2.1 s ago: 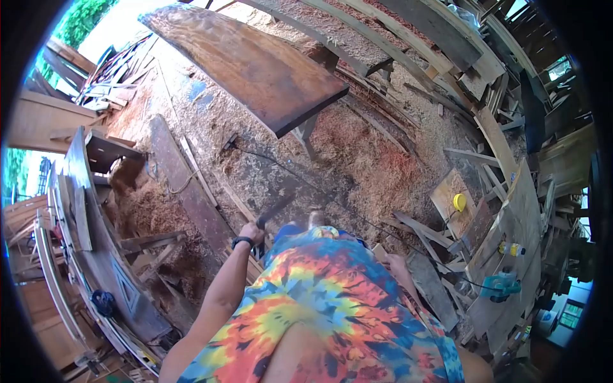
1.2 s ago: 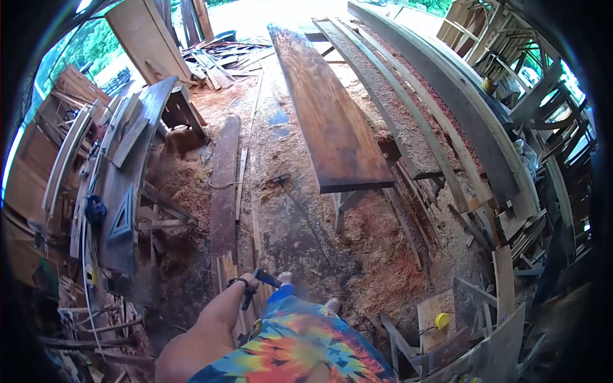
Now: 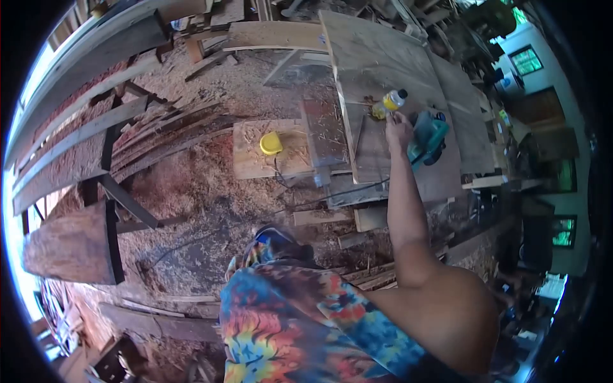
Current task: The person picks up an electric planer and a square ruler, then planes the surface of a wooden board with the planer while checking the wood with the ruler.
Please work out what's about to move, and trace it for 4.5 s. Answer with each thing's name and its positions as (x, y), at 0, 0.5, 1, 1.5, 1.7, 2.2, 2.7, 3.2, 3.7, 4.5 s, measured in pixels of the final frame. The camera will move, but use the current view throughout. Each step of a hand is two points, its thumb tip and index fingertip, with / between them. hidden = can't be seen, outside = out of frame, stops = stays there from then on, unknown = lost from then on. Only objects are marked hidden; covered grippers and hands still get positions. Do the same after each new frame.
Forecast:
teal electric planer: (428, 138) (420, 142) (416, 144) (326, 164) (235, 195) (135, 277) (91, 284) (69, 286) (126, 290) (68, 269)
metal square ruler with dark handle: (228, 320) (221, 315) (214, 310) (217, 318) (227, 321) (292, 328) (198, 350) (177, 348) (199, 348) (66, 314)
left hand: (222, 302)/(223, 302) (206, 297)/(210, 298) (219, 322)/(224, 323) (226, 322)/(230, 324) (239, 322)/(244, 326) (298, 328)/(300, 328) (205, 351)/(207, 351) (186, 353)/(188, 354) (206, 350)/(212, 355) (70, 310)/(75, 315)
right hand: (389, 114)/(395, 113) (430, 132)/(443, 133) (426, 121)/(419, 121) (346, 152)/(319, 148) (205, 196)/(209, 199) (111, 295)/(123, 287) (75, 299)/(81, 294) (54, 292)/(62, 291) (109, 317)/(121, 303) (53, 279)/(59, 273)

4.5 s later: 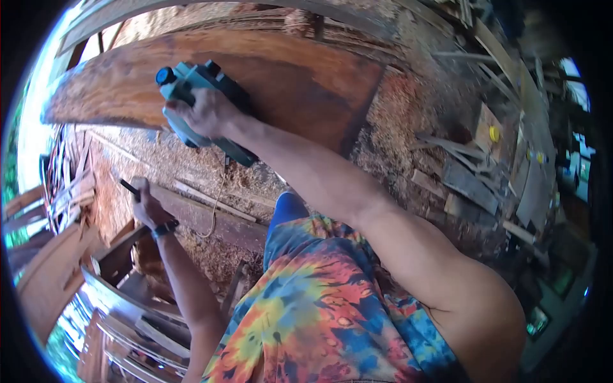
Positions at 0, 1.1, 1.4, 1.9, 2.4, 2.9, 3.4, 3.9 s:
teal electric planer: (203, 103) (308, 98) (338, 153) (348, 150) (349, 154) (346, 155) (386, 112) (413, 236)
metal square ruler with dark handle: (127, 186) (157, 71) (157, 71) (158, 70) (158, 71) (157, 70) (147, 76) (292, 104)
left hand: (143, 179)/(147, 189) (187, 87)/(169, 97) (190, 89)/(169, 97) (188, 82)/(168, 94) (188, 83)/(168, 94) (183, 83)/(170, 94) (169, 90)/(159, 99) (276, 164)/(276, 154)
right hand: (168, 107)/(180, 103) (307, 99)/(303, 108) (340, 178)/(335, 178) (350, 170)/(344, 174) (359, 167)/(345, 170) (354, 177)/(342, 177) (398, 105)/(394, 107) (423, 237)/(422, 231)

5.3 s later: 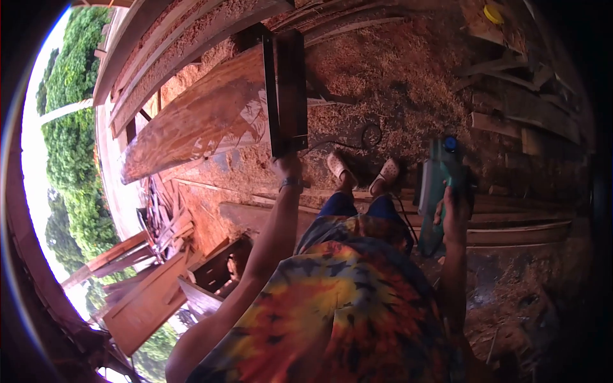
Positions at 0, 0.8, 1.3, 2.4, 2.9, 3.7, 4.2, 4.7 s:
teal electric planer: (443, 191) (286, 153) (195, 150) (233, 147) (177, 166) (257, 141) (174, 170) (211, 155)
metal square ruler with dark handle: (273, 110) (237, 227) (270, 248) (327, 251) (307, 254) (326, 239) (315, 253) (271, 244)
left hand: (290, 148)/(290, 150) (254, 224)/(258, 228) (284, 243)/(289, 245) (342, 243)/(348, 243) (324, 248)/(329, 249) (343, 238)/(348, 240) (332, 248)/(337, 250) (293, 243)/(294, 246)
right hand: (449, 186)/(445, 189) (295, 168)/(314, 165) (184, 146)/(205, 148) (229, 143)/(253, 144) (156, 171)/(170, 171) (260, 133)/(284, 135) (152, 173)/(166, 171) (196, 148)/(217, 147)

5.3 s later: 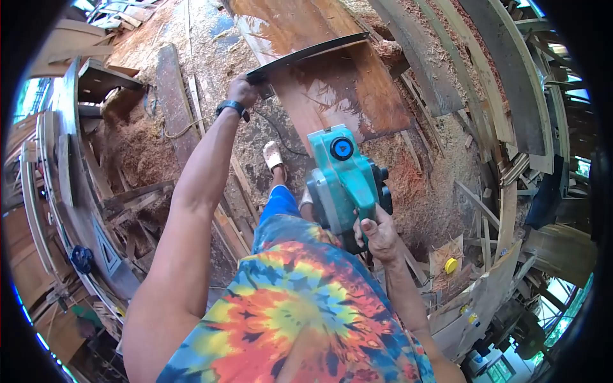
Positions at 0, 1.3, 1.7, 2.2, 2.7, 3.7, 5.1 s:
teal electric planer: (347, 190) (256, 44) (328, 174) (286, 107) outside (261, 68) outside
metal square ruler with dark handle: (292, 58) (171, 77) (275, 46) (279, 44) (147, 51) outside outside
left hand: (257, 85)/(260, 79) (183, 104)/(179, 106) (251, 75)/(251, 69) (247, 68)/(251, 59) (149, 73)/(147, 75) (212, 13)/(214, 9) (159, 20)/(157, 20)
right hand: (367, 219)/(356, 211) (254, 14)/(256, 34) (350, 209)/(343, 211) (299, 126)/(296, 137) outside (271, 70)/(278, 94) outside

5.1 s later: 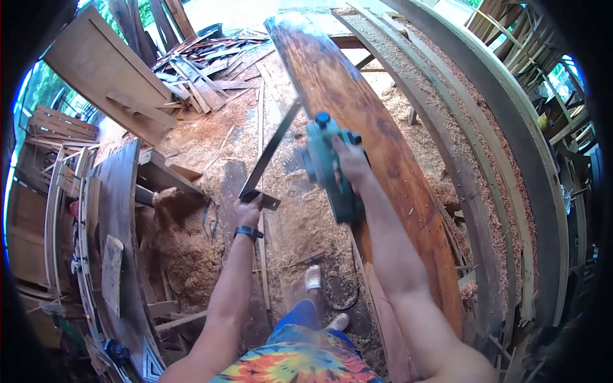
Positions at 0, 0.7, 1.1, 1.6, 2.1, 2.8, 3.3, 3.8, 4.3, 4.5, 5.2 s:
teal electric planer: (334, 163) (388, 320) (352, 198) (312, 128) (393, 328) (340, 178) (332, 162) (402, 368) (401, 370) (395, 329) (372, 252)
metal square ruler with dark handle: (264, 160) (351, 159) (297, 143) (227, 203) (257, 267) (250, 268) (234, 265) (268, 309) (268, 313) (262, 309) (244, 303)
left hand: (261, 195)/(257, 192) (317, 181)/(323, 174) (291, 173)/(288, 169) (234, 236)/(229, 234) (263, 290)/(258, 291) (257, 289)/(254, 290) (243, 286)/(242, 288) (273, 327)/(269, 327) (271, 331)/(268, 332) (268, 327)/(265, 328) (252, 320)/(251, 322)
right hand: (335, 137)/(331, 153) (406, 350)/(392, 349) (358, 191)/(352, 206) (305, 96)/(305, 111) (411, 358)/(398, 352) (346, 156)/(342, 176) (333, 127)/(329, 145) outside outside (405, 341)/(394, 340) (374, 232)/(366, 240)

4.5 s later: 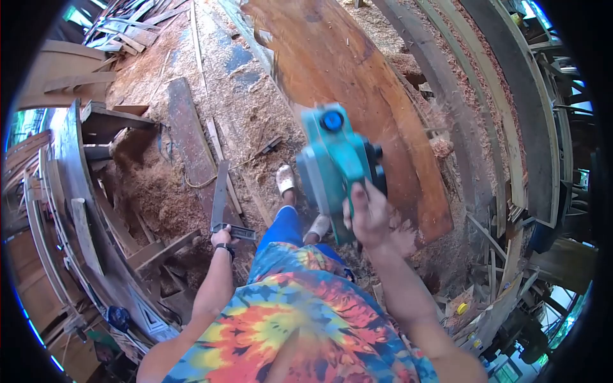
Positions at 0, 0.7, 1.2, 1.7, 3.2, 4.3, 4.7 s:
teal electric planer: (339, 170) (284, 78) (388, 293) (351, 207) (401, 307) (339, 155) (396, 251)
metal square ruler with dark handle: (218, 206) (196, 202) (241, 238) (230, 236) (352, 151) (228, 154) (276, 177)
left hand: (229, 225)/(227, 226) (209, 219)/(209, 222) (250, 254)/(248, 255) (241, 253)/(239, 253) (312, 180)/(321, 170) (244, 178)/(237, 174) (285, 197)/(278, 190)
right hand: (356, 185)/(346, 192) (275, 49)/(275, 67) (403, 324)/(392, 316) (366, 220)/(357, 224) (412, 333)/(400, 321) (339, 87)/(335, 112) (422, 261)/(407, 257)

